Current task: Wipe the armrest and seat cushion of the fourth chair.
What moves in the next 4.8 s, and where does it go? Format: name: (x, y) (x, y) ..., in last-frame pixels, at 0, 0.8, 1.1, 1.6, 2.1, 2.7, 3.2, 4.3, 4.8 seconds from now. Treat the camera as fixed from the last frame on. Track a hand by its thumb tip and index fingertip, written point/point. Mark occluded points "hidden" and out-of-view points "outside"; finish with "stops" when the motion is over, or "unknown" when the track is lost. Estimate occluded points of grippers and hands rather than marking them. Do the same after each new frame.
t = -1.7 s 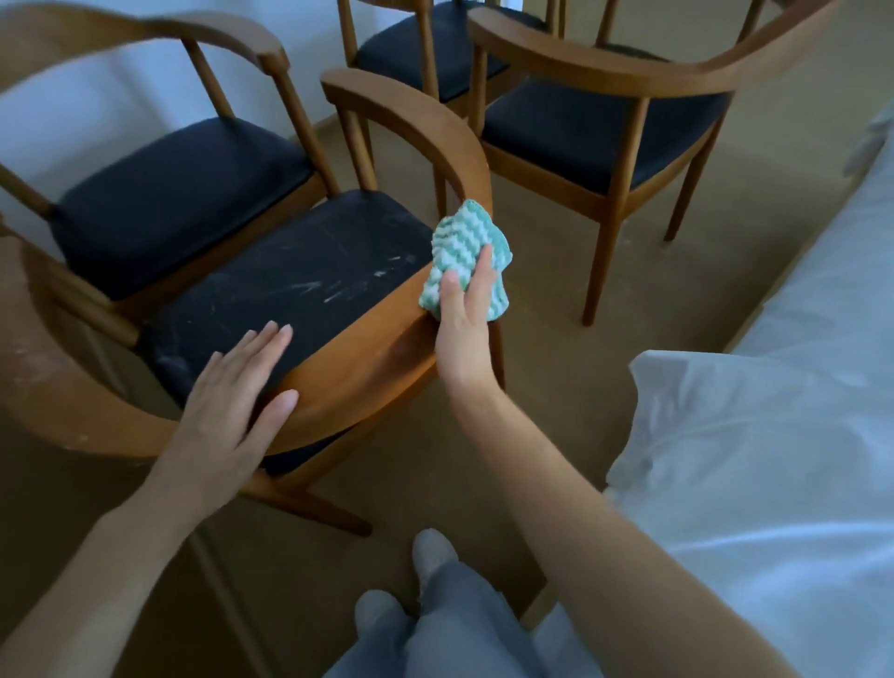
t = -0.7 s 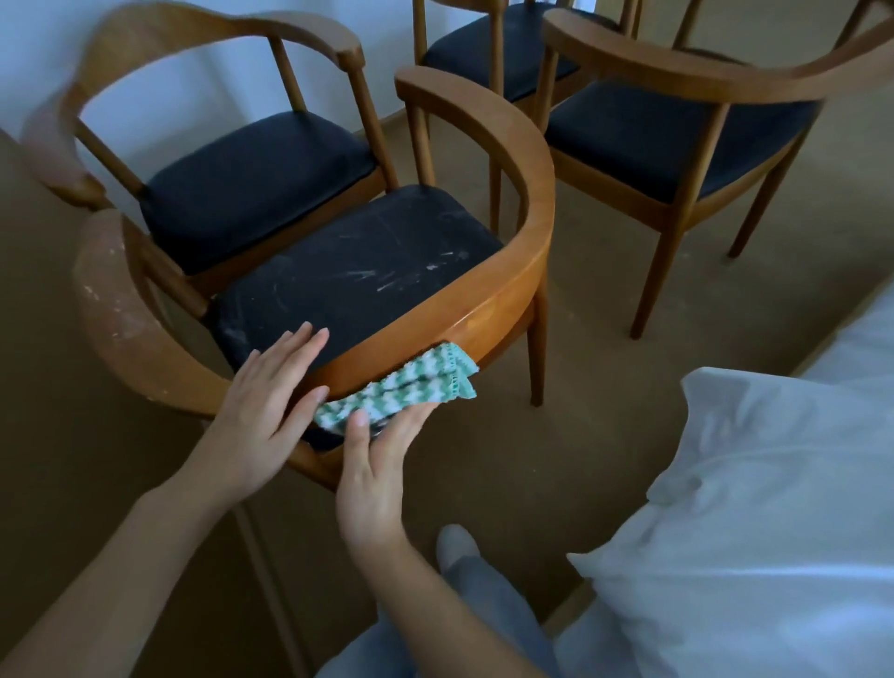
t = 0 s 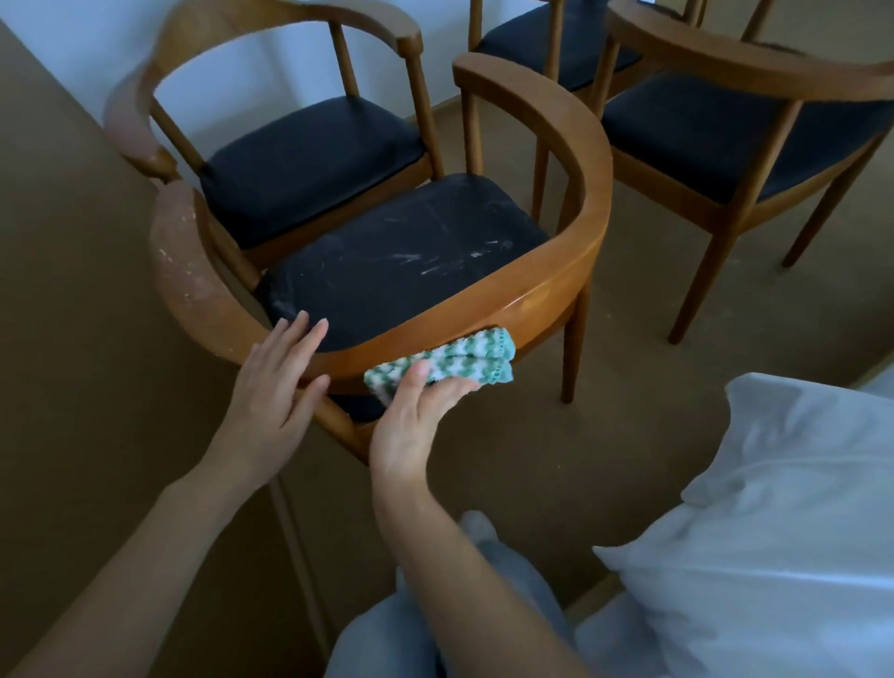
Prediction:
green and white striped cloth: (444, 363) (222, 339) (233, 346) (179, 296) (197, 336) (188, 308) (188, 311) (176, 219) (199, 238)
left hand: (326, 371)/(324, 317) (127, 380)/(115, 333) (93, 361)/(97, 323) (101, 313)/(92, 293) (148, 346)/(123, 328) (135, 339)/(103, 326) (133, 318)/(104, 314) (162, 256)/(136, 242) (176, 243)/(163, 231)
right hand: (425, 353)/(482, 368) (253, 345)/(243, 364) (229, 348)/(221, 304) (164, 298)/(160, 256) (190, 335)/(188, 301) (186, 315)/(159, 272) (178, 329)/(165, 276) (159, 218)/(168, 185) (185, 227)/(196, 211)

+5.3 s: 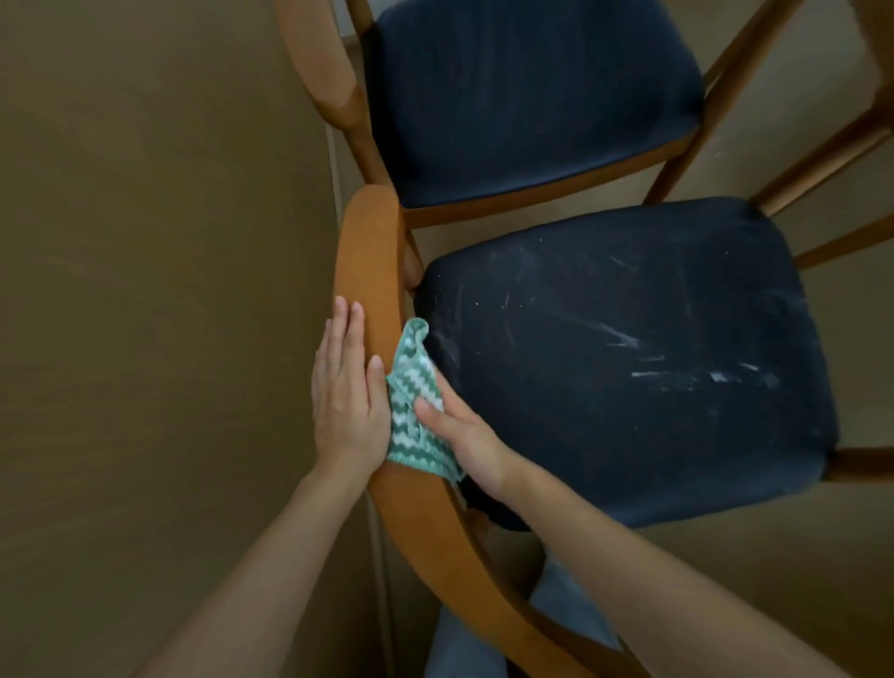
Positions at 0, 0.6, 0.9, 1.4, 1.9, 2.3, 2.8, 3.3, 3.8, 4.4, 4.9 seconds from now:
green and white striped cloth: (416, 405) (498, 598) (419, 453) (480, 574) (388, 235) (402, 347) (365, 215) (373, 265) (447, 578) (364, 347) (355, 252)
left hand: (375, 353)/(356, 301) (374, 352)/(353, 302) (374, 351)/(354, 302) (375, 350)/(355, 299) (373, 349)/(354, 299) (375, 353)/(357, 300) (367, 349)/(349, 298) (333, 353)/(314, 309) (328, 442)/(312, 401) (308, 423)/(285, 363) (325, 260)/(309, 218)
right hand: (411, 406)/(409, 355) (494, 613)/(481, 517) (404, 458)/(427, 378) (468, 577)/(469, 490) (378, 215)/(404, 195) (400, 343)/(397, 306) (349, 194)/(353, 169) (364, 290)/(349, 240) (478, 630)/(414, 567) (348, 367)/(322, 312) (358, 296)/(358, 225)

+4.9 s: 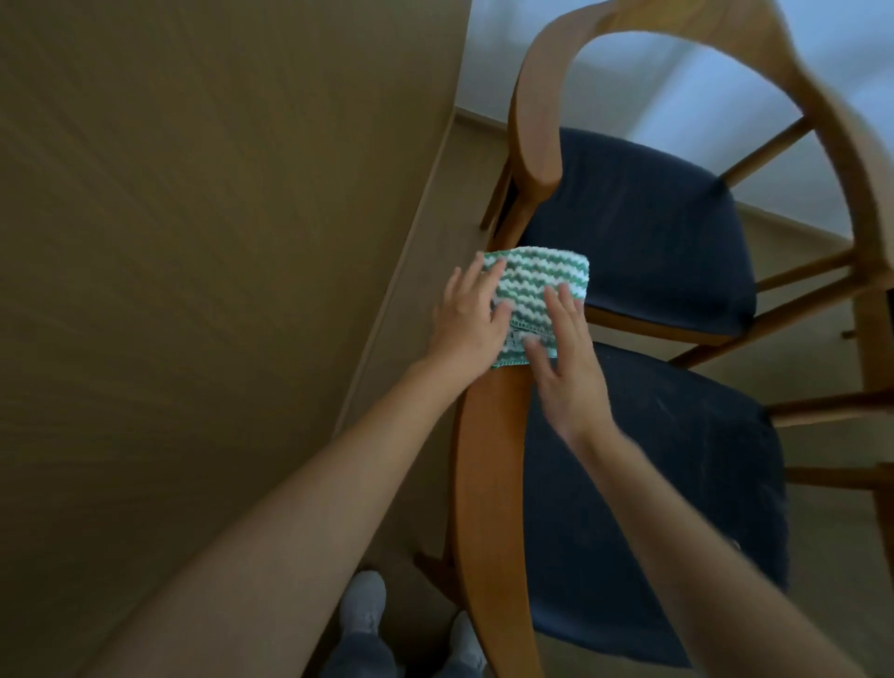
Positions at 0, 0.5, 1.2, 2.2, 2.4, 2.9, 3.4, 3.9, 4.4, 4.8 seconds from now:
green and white striped cloth: (535, 299) (558, 278) (486, 442) (489, 420) (484, 541) (540, 294) (508, 353) (518, 677) (494, 482) (516, 366)
left hand: (505, 292)/(502, 252) (567, 266)/(549, 259) (481, 463)/(461, 414) (485, 425)/(469, 383) (478, 553)/(449, 500) (531, 288)/(522, 266) (501, 361)/(490, 324) outside/(472, 627) (492, 486)/(446, 430) (542, 366)/(537, 310)
right hand: (524, 335)/(552, 282) (497, 374)/(544, 325) (512, 401)/(531, 358) (539, 436)/(532, 397) (539, 477)/(528, 431) (548, 393)/(547, 361) (571, 435)/(572, 399) (586, 525)/(588, 466) (606, 545)/(610, 490) (558, 438)/(588, 400)

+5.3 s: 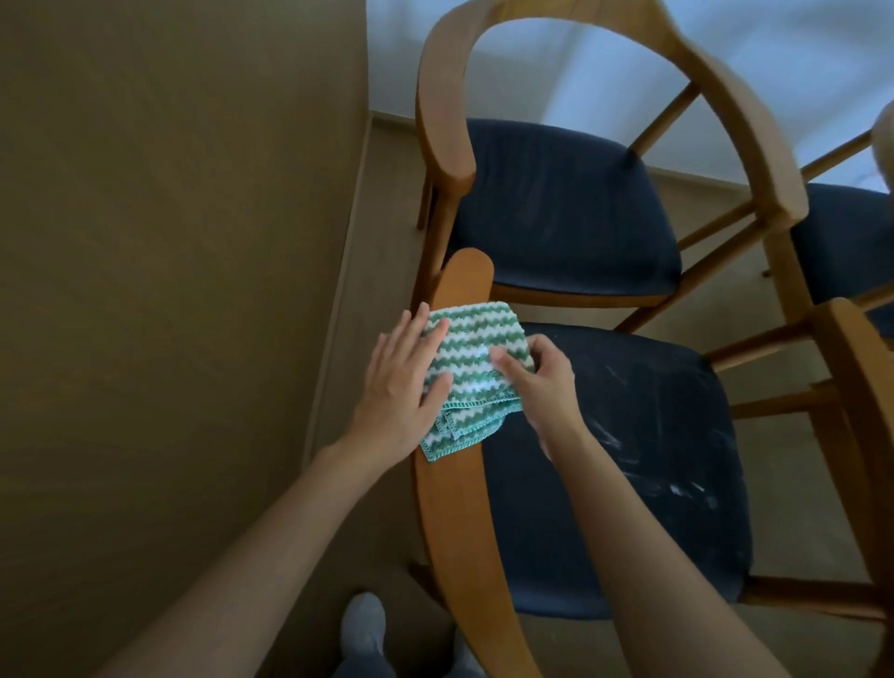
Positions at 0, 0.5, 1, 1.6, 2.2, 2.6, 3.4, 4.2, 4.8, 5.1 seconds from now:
green and white striped cloth: (475, 375) (558, 369) (497, 362) (504, 355) (497, 330) (484, 368) (508, 565) (509, 295) (482, 346) (470, 385)
left hand: (450, 364)/(447, 310) (492, 294)/(482, 251) (498, 290)/(488, 246) (498, 290)/(489, 246) (495, 291)/(490, 245) (490, 290)/(487, 245) (485, 386)/(470, 329) (490, 332)/(477, 276) stops
right hand: (490, 346)/(501, 354) (583, 345)/(590, 335) (499, 340)/(501, 334) (465, 379)/(477, 337) (471, 344)/(465, 311) (460, 386)/(449, 355) (509, 600)/(473, 581) (506, 292)/(501, 286) (455, 356)/(454, 326) (439, 415)/(420, 389)

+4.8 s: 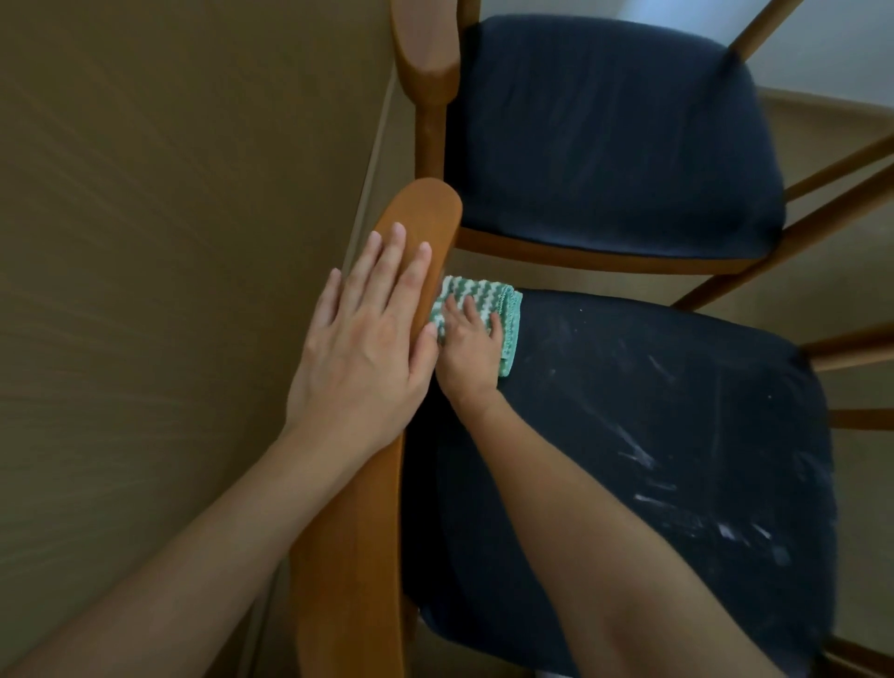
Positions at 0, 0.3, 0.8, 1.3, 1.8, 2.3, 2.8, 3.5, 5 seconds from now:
green and white striped cloth: (476, 319) (455, 369) (450, 530) (506, 649) (578, 254) (496, 310) (470, 506) (526, 599) outside
left hand: (435, 312)/(419, 231) (436, 311)/(420, 228) (414, 423)/(415, 329) (416, 449)/(411, 354) (444, 344)/(432, 245) (443, 348)/(430, 253) (445, 347)/(430, 252) (447, 349)/(429, 253) (457, 352)/(433, 253)
right hand: (440, 330)/(444, 291) (410, 403)/(392, 369) (439, 580)/(398, 548) outside/(472, 652) (574, 251)/(568, 235) (492, 336)/(464, 293) (487, 551)/(432, 506) (539, 565)/(522, 571) outside/(521, 677)

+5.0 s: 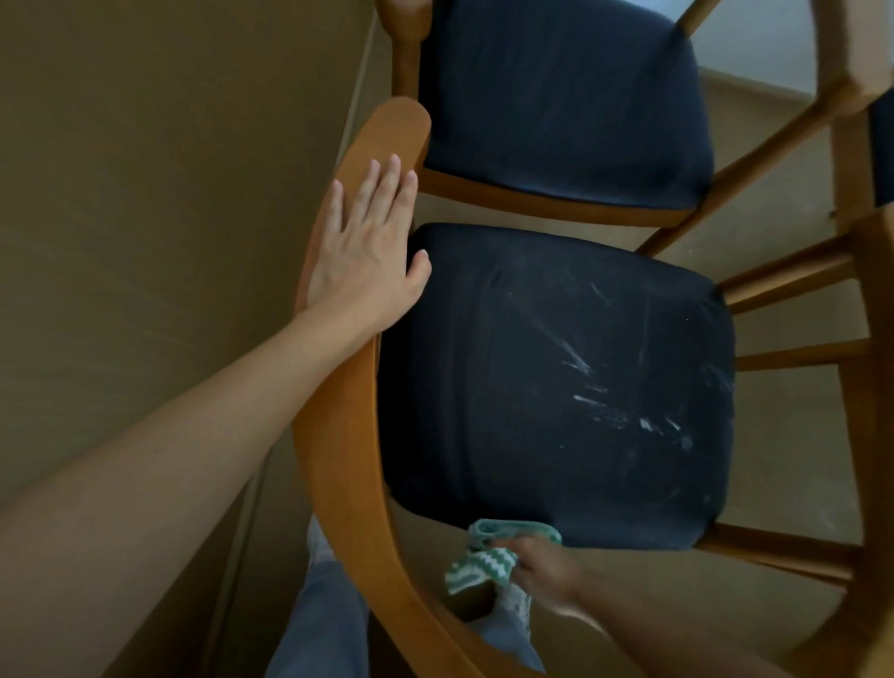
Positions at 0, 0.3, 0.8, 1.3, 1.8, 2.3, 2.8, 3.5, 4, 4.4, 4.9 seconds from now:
green and white striped cloth: (493, 554) (542, 389) (534, 241) (475, 279) (452, 495) (525, 333) (510, 240) (445, 513) (542, 204) (477, 310) (489, 565)
left hand: (426, 238)/(407, 153) (469, 259)/(473, 184) (470, 206)/(452, 126) (472, 202)/(452, 121) (470, 206)/(455, 128) (471, 202)/(455, 125) (470, 196)/(452, 119) (467, 200)/(451, 124) stops
right hand: (504, 554)/(476, 538) (561, 376)/(548, 373) (522, 259)/(530, 224) (464, 306)/(448, 262) (471, 527)/(423, 504) (533, 332)/(515, 334) (500, 255)/(499, 227) (465, 541)/(425, 521) (541, 216)/(535, 211) (478, 337)/(464, 304) (505, 609)/(473, 593)

